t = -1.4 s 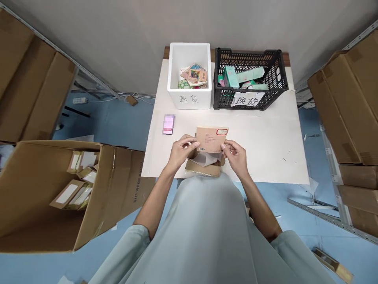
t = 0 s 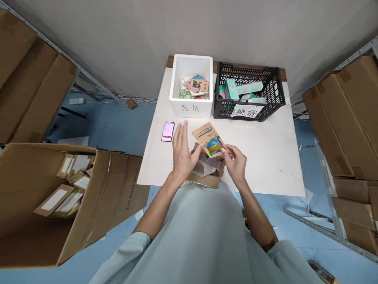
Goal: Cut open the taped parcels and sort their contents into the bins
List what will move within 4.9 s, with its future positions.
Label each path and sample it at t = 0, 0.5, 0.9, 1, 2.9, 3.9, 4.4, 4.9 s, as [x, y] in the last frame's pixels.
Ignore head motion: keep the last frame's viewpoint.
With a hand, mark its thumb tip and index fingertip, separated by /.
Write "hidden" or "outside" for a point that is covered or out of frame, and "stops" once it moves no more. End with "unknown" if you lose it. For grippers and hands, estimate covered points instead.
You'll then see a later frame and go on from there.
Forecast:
colorful peach card packet: [209, 140] [216, 141] [202, 120] [195, 86] stops
left hand: [205, 145]/[193, 125] [209, 150]/[206, 143] [194, 124]/[190, 118] [185, 108]/[177, 97] [250, 270]/[256, 268] [160, 195]/[158, 197] [78, 236]/[85, 234] [48, 220]/[52, 221]
right hand: [222, 149]/[221, 146] [221, 148]/[221, 148] [206, 130]/[206, 125] [206, 116]/[208, 106] outside [202, 179]/[202, 178] [112, 199]/[124, 193] [60, 184]/[77, 180]

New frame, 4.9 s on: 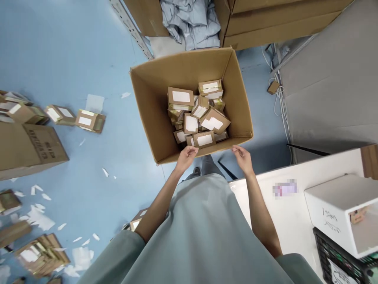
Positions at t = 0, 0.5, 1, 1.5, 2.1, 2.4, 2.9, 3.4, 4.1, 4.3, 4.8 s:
large taped parcel with white labels: [215, 121] [212, 117] [212, 119] [207, 109] [264, 102] [334, 196] [288, 242] [292, 251] stops
left hand: [199, 150]/[197, 151] [206, 122]/[205, 120] [202, 122]/[201, 125] unknown
right hand: [232, 148]/[230, 147] [216, 119]/[217, 117] [208, 110]/[209, 113] [215, 100]/[216, 103] [311, 132]/[303, 125] outside outside/[310, 279] [294, 267]/[289, 255] [212, 140]/[210, 138] [208, 134]/[206, 132] [192, 113]/[195, 113]

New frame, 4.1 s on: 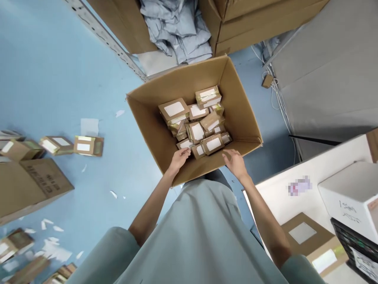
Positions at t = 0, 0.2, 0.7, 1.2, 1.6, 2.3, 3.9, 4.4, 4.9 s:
medium taped parcel with white labels: [174, 110] [174, 110] [173, 110] [179, 113] [231, 137] [298, 234] [305, 244] stops
oblong taped parcel with white labels: [213, 144] [213, 144] [213, 144] [213, 144] [213, 144] [213, 144] [213, 144] [214, 145] [205, 141]
left hand: [193, 151]/[191, 149] [188, 140]/[185, 136] [169, 117]/[165, 121] [173, 122]/[172, 124] [215, 145]/[213, 139] [286, 255]/[280, 244] [199, 141]/[200, 138] unknown
right hand: [223, 154]/[221, 151] [216, 146]/[214, 144] [195, 124]/[197, 123] unknown

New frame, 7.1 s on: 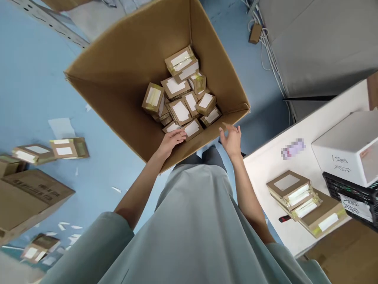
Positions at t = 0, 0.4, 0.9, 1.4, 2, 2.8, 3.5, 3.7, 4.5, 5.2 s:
small parcel with shiny tape: [206, 103] [206, 103] [206, 103] [204, 105] [225, 129] [274, 187] [289, 188] stops
left hand: [186, 133]/[185, 131] [198, 120]/[193, 118] [211, 108]/[196, 102] [206, 110]/[197, 107] [218, 152]/[214, 126] [271, 200]/[272, 185] [273, 194]/[272, 186] [244, 174]/[242, 165] [179, 140]/[177, 139] [183, 133]/[182, 132]
right hand: [221, 129]/[220, 124] [209, 111]/[209, 110] [211, 107]/[211, 108] [209, 109]/[209, 111] [233, 149]/[237, 135] [269, 203]/[276, 195] [274, 194]/[274, 186] [256, 176]/[255, 168] [196, 135]/[194, 131] unknown

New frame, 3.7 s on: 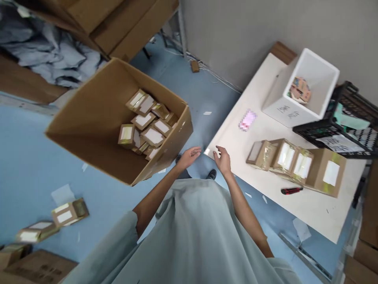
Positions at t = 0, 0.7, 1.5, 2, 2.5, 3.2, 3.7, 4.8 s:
long yellow-taped parcel with white labels: [165, 145] [165, 145] [168, 149] [151, 146] [134, 115] [249, 155] [247, 149] [289, 142]
left hand: [200, 154]/[200, 149] [147, 155]/[147, 155] [162, 153]/[162, 154] unknown
right hand: [214, 152]/[213, 147] [154, 142]/[154, 141] unknown

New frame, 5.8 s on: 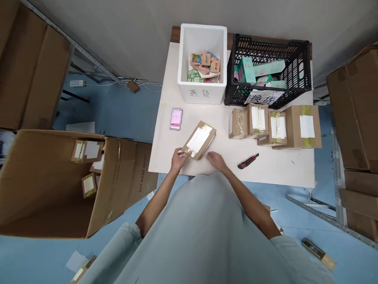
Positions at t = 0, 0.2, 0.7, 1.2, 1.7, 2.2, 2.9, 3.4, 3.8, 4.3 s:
long yellow-taped parcel with white labels: [199, 140] [200, 148] [199, 164] [200, 157] [201, 156] [202, 157] [212, 158] [196, 158] [186, 157] [201, 160]
left hand: [191, 152]/[184, 148] [188, 155]/[182, 148] [184, 174]/[186, 155] [185, 159]/[185, 155] [183, 168]/[184, 162] [185, 158]/[184, 153] [204, 173]/[208, 163] [183, 167]/[183, 159] [168, 159]/[171, 160] [186, 165]/[186, 164]
right hand: [206, 154]/[206, 152] [216, 146]/[217, 137] [211, 174]/[214, 164] [214, 162]/[215, 161] [215, 169]/[216, 164] [217, 158]/[219, 157] [234, 159]/[232, 159] [212, 158]/[213, 160] [184, 160]/[189, 161] [216, 159]/[219, 162]

